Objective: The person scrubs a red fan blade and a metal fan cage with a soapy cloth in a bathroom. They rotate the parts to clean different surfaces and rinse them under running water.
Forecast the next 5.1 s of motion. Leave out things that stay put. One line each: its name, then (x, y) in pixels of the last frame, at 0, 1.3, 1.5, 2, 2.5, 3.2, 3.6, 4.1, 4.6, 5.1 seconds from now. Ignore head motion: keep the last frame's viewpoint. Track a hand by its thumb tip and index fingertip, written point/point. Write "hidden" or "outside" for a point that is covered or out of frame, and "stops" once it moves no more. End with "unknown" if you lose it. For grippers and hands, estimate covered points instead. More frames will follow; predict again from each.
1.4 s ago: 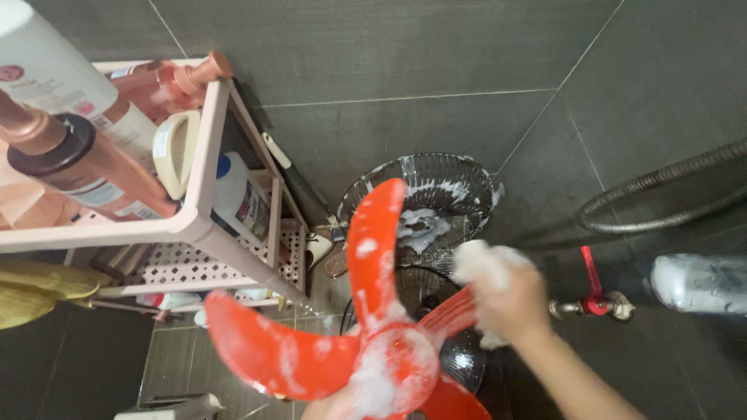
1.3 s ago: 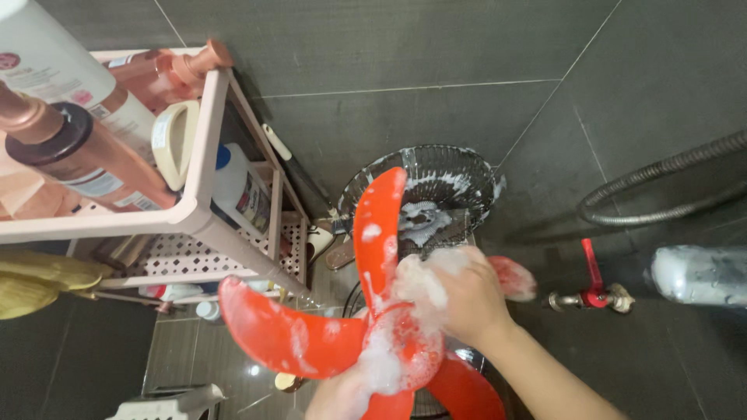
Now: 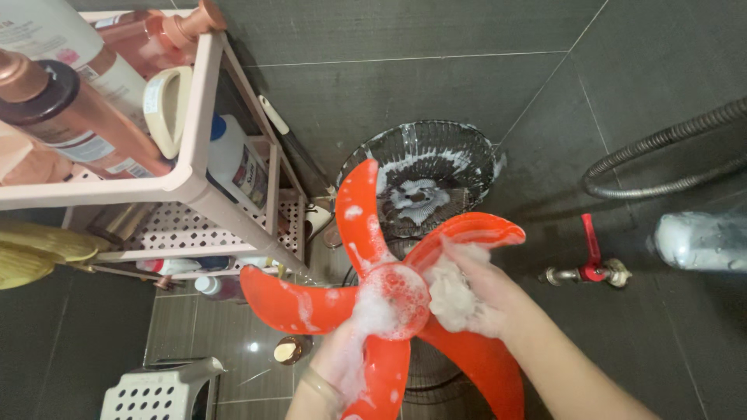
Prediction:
red five-blade fan propeller: (393, 301) (371, 270) (394, 276) (379, 244) (366, 189) (385, 212) (393, 193) (435, 206) (425, 265) (441, 303)
white soapy cloth: (455, 292) (474, 328) (441, 298) (431, 263) (463, 207) (503, 202) (507, 197) (537, 163) (519, 244) (513, 264)
left hand: (391, 312)/(402, 291) (360, 271)/(371, 260) (384, 277)/(387, 264) (375, 260)/(380, 254) (375, 205)/(394, 171) (416, 238)/(424, 202) (415, 227)/(427, 184) (468, 243)/(468, 213) (459, 291)/(469, 255) (459, 333)/(468, 293)
right hand: (454, 245)/(453, 262) (456, 312)/(443, 292) (435, 297)/(424, 283) (424, 273)/(413, 257) (439, 278)/(428, 213) (504, 237)/(507, 171) (491, 245)/(494, 212) (511, 213)/(512, 182) (512, 263)/(510, 222) (495, 301)/(491, 294)

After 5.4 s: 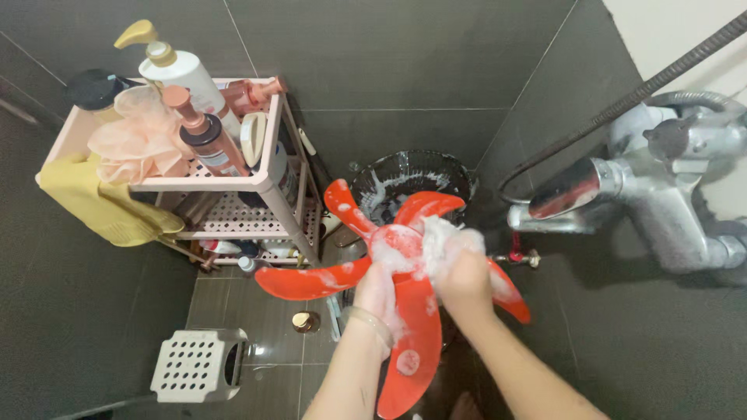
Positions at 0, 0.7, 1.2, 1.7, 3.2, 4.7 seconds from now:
red five-blade fan propeller: (397, 249) (396, 255) (386, 239) (307, 214) (349, 215) (380, 202)
white soapy cloth: (447, 243) (445, 244) (428, 239) (464, 265) (454, 233) (401, 243)
left hand: (403, 259)/(409, 248) (401, 265)/(406, 251) (397, 252)/(403, 239) (326, 221)/(319, 205) (351, 222)/(365, 213) (359, 228)/(360, 237)
right hand: (438, 255)/(438, 248) (433, 259)/(433, 250) (429, 260)/(429, 225) (479, 263)/(465, 249) (454, 213)/(449, 201) (381, 244)/(384, 233)

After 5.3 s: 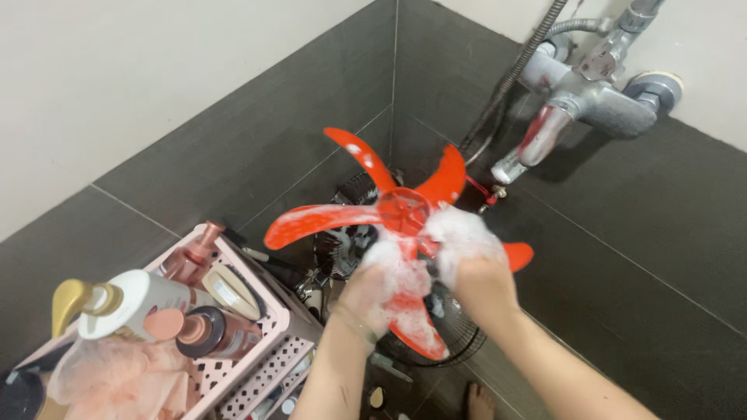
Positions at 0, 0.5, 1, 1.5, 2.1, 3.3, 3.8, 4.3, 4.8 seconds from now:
red five-blade fan propeller: (403, 212) (424, 224) (434, 244) (459, 263) (454, 240) (407, 252) (363, 242) (374, 231) (406, 251)
white soapy cloth: (462, 239) (479, 226) (473, 241) (529, 288) (534, 272) (465, 269) (475, 287) (520, 278) (465, 259)
left hand: (413, 261)/(418, 251) (439, 256)/(442, 240) (447, 286)/(452, 272) (446, 305)/(454, 290) (416, 324)/(437, 300) (424, 290)/(421, 276) (368, 279)/(373, 266) (375, 272)/(381, 259) (431, 279)/(437, 274)
right hand: (453, 269)/(449, 256) (471, 247)/(460, 230) (469, 266)/(464, 251) (505, 291)/(495, 286) (511, 275)/(494, 275) (445, 265)/(434, 266) (430, 280)/(425, 281) (498, 262)/(478, 260) (443, 265)/(431, 264)

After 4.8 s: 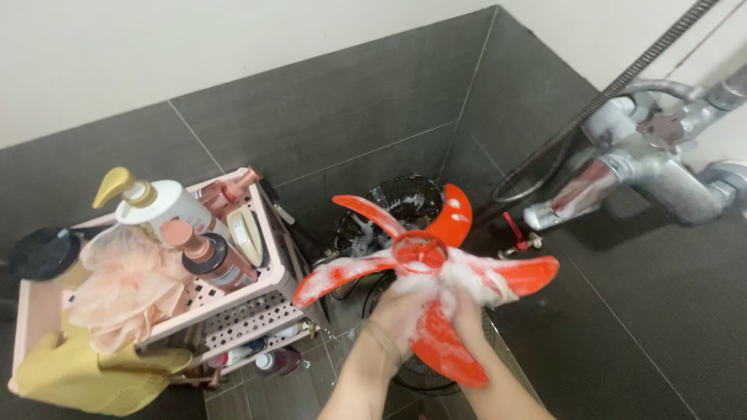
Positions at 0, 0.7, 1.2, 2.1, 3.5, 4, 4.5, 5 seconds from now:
red five-blade fan propeller: (418, 253) (393, 252) (415, 248) (485, 272) (445, 316) (405, 298) (438, 291) (406, 285)
white soapy cloth: (476, 282) (472, 295) (486, 304) (573, 323) (529, 355) (588, 325) (501, 330) (615, 292)
left hand: (433, 287)/(441, 285) (397, 289)/(409, 281) (419, 285)/(427, 280) (496, 314)/(501, 311) (453, 324)/(426, 275) (418, 303)/(394, 257) (448, 298)/(431, 244) (413, 298)/(392, 243)
right hand: (452, 280)/(441, 275) (453, 273)/(443, 266) (472, 271)/(466, 268) (567, 286)/(556, 284) (518, 319)/(507, 308) (543, 297)/(522, 290) (502, 297)/(492, 289) (686, 269)/(641, 258)

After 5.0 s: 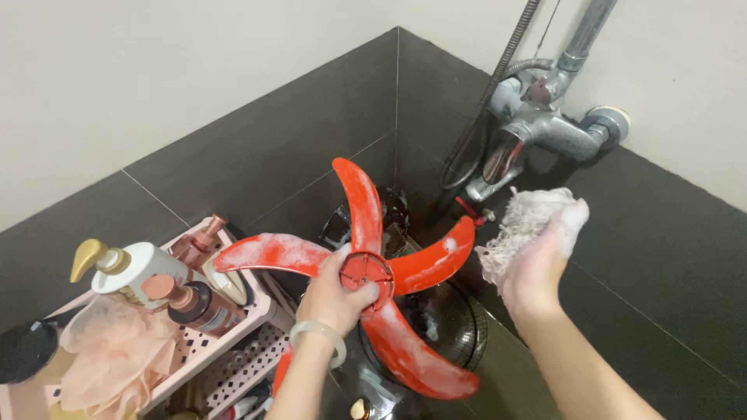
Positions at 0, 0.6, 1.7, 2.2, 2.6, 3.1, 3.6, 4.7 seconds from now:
red five-blade fan propeller: (365, 281) (415, 293) (437, 293) (433, 296) (408, 296) (432, 288) (432, 287) (424, 279)
white soapy cloth: (525, 231) (452, 278) (483, 270) (473, 275) (543, 263) (514, 244) (478, 240) (436, 258)
left hand: (373, 290)/(345, 249) (424, 306)/(399, 258) (448, 306)/(418, 259) (443, 311)/(409, 262) (422, 305)/(390, 262) (442, 299)/(407, 261) (423, 298)/(400, 260) (426, 293)/(423, 264)
right hand: (566, 196)/(534, 198) (440, 281)/(438, 272) (473, 276)/(476, 273) (467, 281)/(473, 276) (532, 235)/(525, 225) (555, 198)/(527, 200) (502, 223)/(486, 219) (434, 295)/(423, 248)

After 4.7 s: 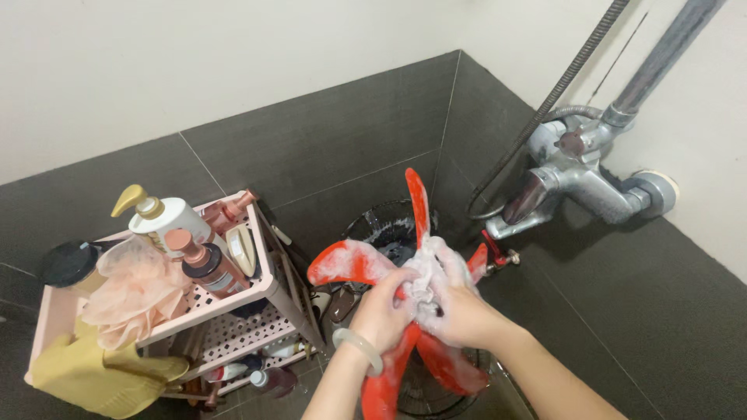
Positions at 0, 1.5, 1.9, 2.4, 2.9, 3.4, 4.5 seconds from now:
red five-blade fan propeller: (414, 294) (439, 295) (433, 290) (409, 273) (410, 259) (413, 268) (445, 262)
white soapy cloth: (432, 278) (441, 267) (433, 265) (413, 250) (479, 252) (437, 262) (482, 258)
left hand: (413, 308)/(418, 279) (427, 278)/(446, 278) (421, 280)/(441, 264) (425, 276)/(430, 274) (402, 269)/(414, 261) (408, 287)/(414, 282) (445, 276)/(453, 262)
right hand: (420, 312)/(422, 264) (433, 294)/(425, 285) (425, 275)/(419, 266) (412, 275)/(409, 262) (475, 221)/(457, 223) (424, 247)/(439, 244) (477, 259)/(461, 232)

